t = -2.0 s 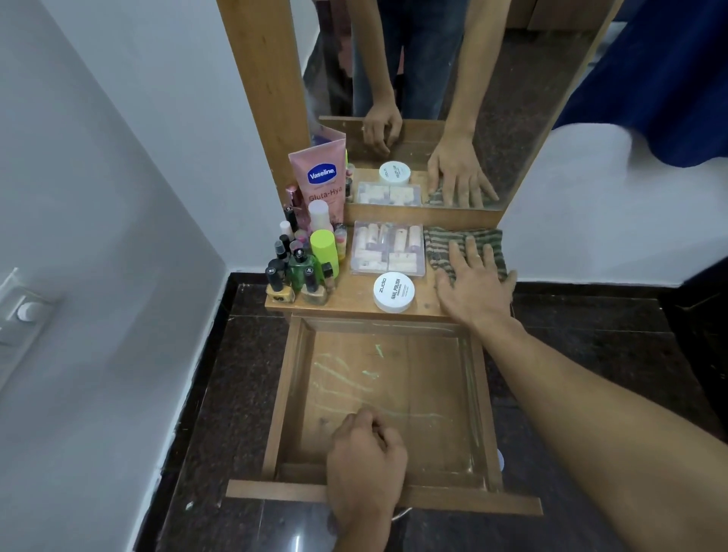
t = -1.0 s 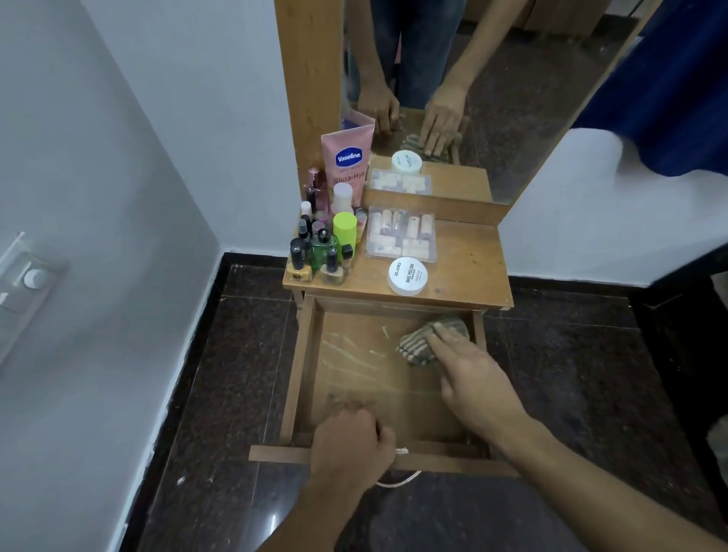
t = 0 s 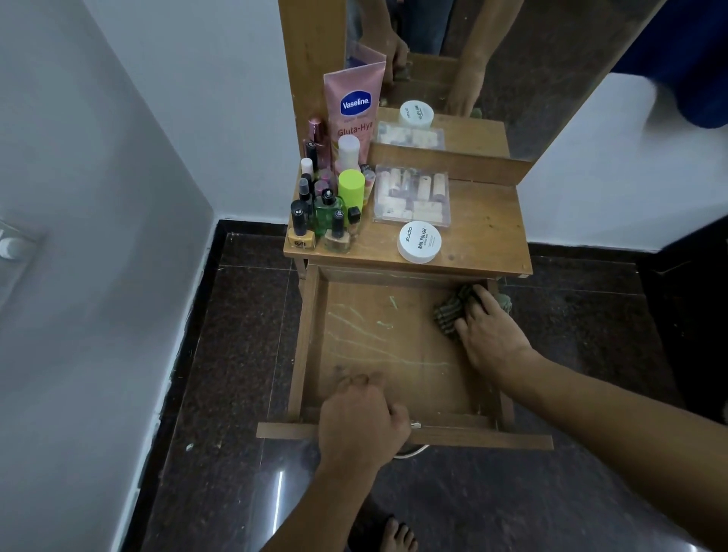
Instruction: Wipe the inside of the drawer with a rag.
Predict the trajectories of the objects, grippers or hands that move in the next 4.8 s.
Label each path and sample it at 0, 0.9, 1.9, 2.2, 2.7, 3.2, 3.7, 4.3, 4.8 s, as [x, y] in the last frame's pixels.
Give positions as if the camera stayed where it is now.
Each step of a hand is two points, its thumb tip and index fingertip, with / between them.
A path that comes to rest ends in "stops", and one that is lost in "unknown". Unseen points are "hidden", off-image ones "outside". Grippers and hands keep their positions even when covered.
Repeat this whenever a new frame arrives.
green striped rag: [466, 308] [454, 394] [426, 400] [364, 393] [345, 376] [321, 342] [327, 296] [314, 351] [440, 323]
left hand: [391, 397]/[382, 389] [391, 395]/[381, 398] [286, 384]/[287, 365] [287, 383]/[290, 366] [287, 384]/[292, 368] [292, 365]/[296, 371] [285, 382]/[294, 371] [289, 380]/[296, 375] [289, 386]/[293, 369]
right hand: [465, 338]/[464, 314] [466, 403]/[483, 404] [438, 400]/[441, 413] [381, 401]/[370, 410] [351, 357]/[335, 364] [306, 318]/[295, 330] [295, 283]/[290, 289] [304, 376]/[297, 347] [462, 321]/[450, 309]

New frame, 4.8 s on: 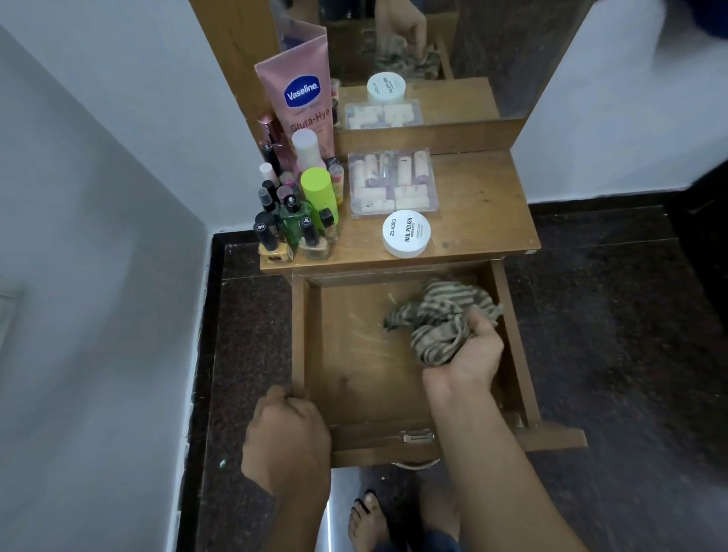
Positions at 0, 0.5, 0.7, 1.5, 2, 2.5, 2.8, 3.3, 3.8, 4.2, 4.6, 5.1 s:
green striped rag: [442, 319] [443, 276] [424, 279] [324, 299] [421, 334] [437, 304] [395, 305] [342, 306] [342, 349] [373, 381] [411, 354] [453, 320]
right hand: [466, 313]/[452, 302] [434, 257]/[443, 253] [403, 271]/[442, 265] [315, 320]/[318, 284] [443, 337]/[413, 321] [408, 321]/[426, 298] [369, 325]/[383, 295] [321, 352]/[312, 310] [367, 388]/[320, 369] [419, 397]/[375, 414] [450, 373]/[394, 368] [473, 367]/[435, 311]

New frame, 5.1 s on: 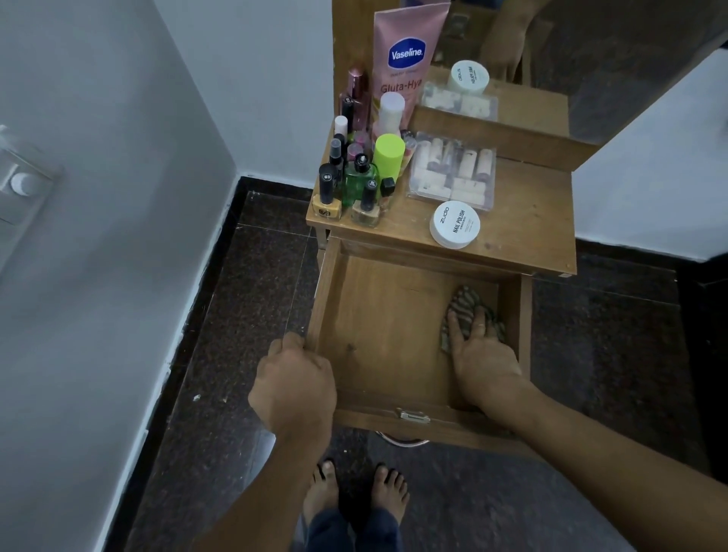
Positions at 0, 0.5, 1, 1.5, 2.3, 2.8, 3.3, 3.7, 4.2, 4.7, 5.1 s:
green striped rag: [469, 320] [460, 399] [395, 390] [344, 392] [466, 414] [510, 418] [522, 425] [384, 402] [280, 367] [318, 374] [326, 274]
left hand: [301, 359]/[303, 351] [300, 362]/[304, 355] [296, 361]/[304, 349] [292, 358]/[300, 337] [295, 359]/[300, 343] [295, 359]/[301, 343] [291, 350]/[303, 357] [244, 325]/[297, 336] [228, 330]/[292, 333] [251, 332]/[259, 332] [263, 330]/[272, 341]
right hand: [476, 368]/[454, 307] [475, 399]/[445, 380] [403, 397]/[374, 366] [340, 396]/[330, 407] [479, 407]/[451, 412] [517, 425]/[506, 419] [526, 484]/[504, 420] [371, 471]/[361, 408] [297, 406]/[267, 390] [311, 380]/[295, 372] [352, 290]/[320, 252]

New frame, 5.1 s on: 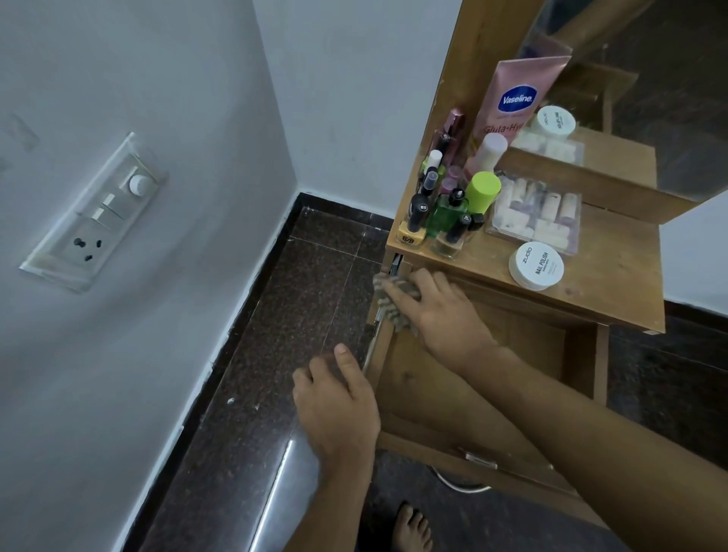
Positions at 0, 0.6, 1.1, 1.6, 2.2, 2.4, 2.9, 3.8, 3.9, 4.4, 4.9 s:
green striped rag: [395, 299] [439, 294] [570, 340] [589, 345] [565, 393] [554, 327] [560, 347] [545, 348] [547, 344] [453, 303] [415, 301]
left hand: [339, 348]/[337, 359] [350, 361]/[348, 367] [349, 366]/[346, 370] [350, 371]/[346, 371] [357, 373]/[355, 380] [353, 373]/[352, 380] [353, 376]/[358, 388] [349, 381]/[356, 390] [350, 381]/[356, 390] [347, 384]/[358, 401] [349, 385]/[360, 399]
right hand: [419, 319]/[392, 277] [457, 304]/[447, 264] [588, 341]/[595, 333] [607, 351]/[625, 360] [580, 412]/[580, 374] [565, 351]/[552, 323] [548, 384]/[553, 365] [554, 360]/[556, 357] [557, 342]/[564, 349] [465, 297]/[459, 292] [406, 304]/[399, 310]

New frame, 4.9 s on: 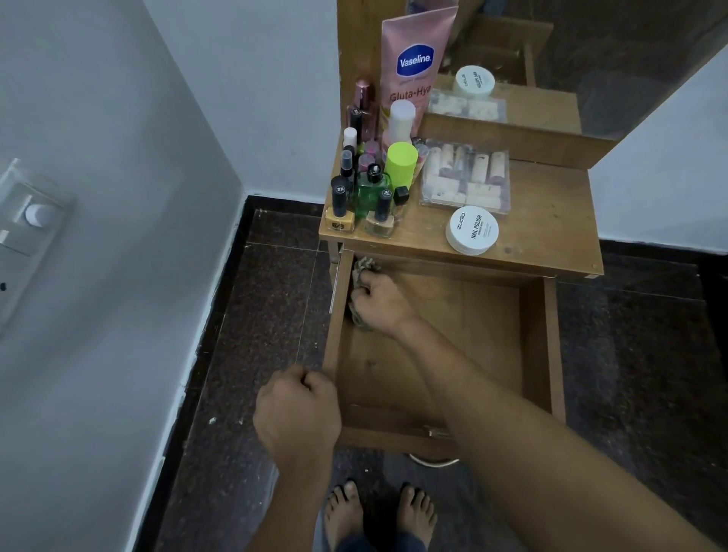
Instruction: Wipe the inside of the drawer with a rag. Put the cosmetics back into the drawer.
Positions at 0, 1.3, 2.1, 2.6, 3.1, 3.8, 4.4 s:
green striped rag: [363, 287] [485, 403] [512, 400] [683, 335] [573, 149] [553, 166] [561, 187]
left hand: [305, 385]/[318, 397] [305, 382]/[321, 394] [306, 382]/[322, 396] [310, 378]/[318, 380] [311, 375]/[311, 371] [317, 373]/[321, 378] [416, 304]/[407, 286]
right hand: [354, 291]/[349, 299] [516, 405]/[502, 412] [538, 415]/[542, 404] [698, 324]/[665, 318] [556, 172]/[561, 162] [537, 189]/[557, 167] [451, 238]/[491, 219]

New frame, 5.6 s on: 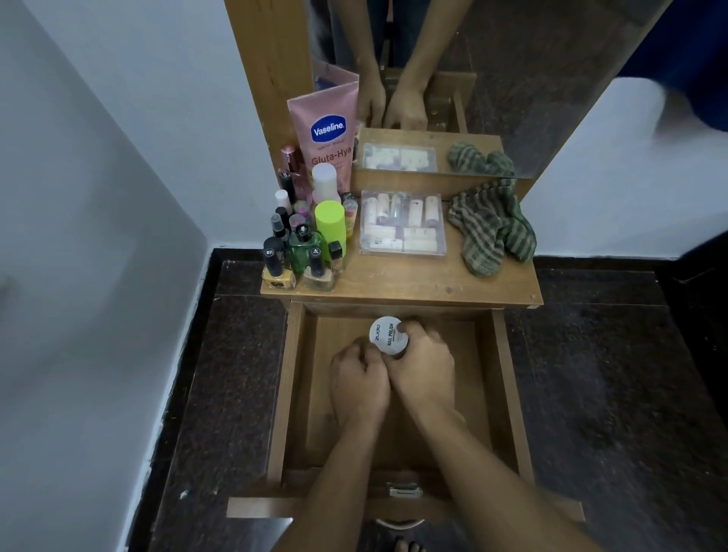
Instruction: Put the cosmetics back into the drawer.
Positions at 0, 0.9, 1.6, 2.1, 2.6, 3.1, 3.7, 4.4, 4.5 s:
clear plastic case of false nails: [402, 223] [406, 228] [447, 347] [447, 391] [442, 384] [447, 366] [445, 353] [422, 364] [422, 364]
left hand: [372, 341]/[379, 341] [401, 271]/[361, 244] [410, 369]/[392, 348] [415, 403]/[409, 390] [433, 427]/[427, 402] [425, 414]/[436, 385] [392, 367]/[368, 331] [359, 345]/[336, 313] [357, 344]/[335, 311]
right hand: [380, 347]/[397, 334] [428, 241]/[434, 249] [473, 376]/[487, 358] [470, 412]/[481, 413] [446, 427]/[468, 396] [450, 416]/[445, 417] [438, 401]/[446, 397] [343, 216]/[347, 200] [325, 202]/[332, 188]

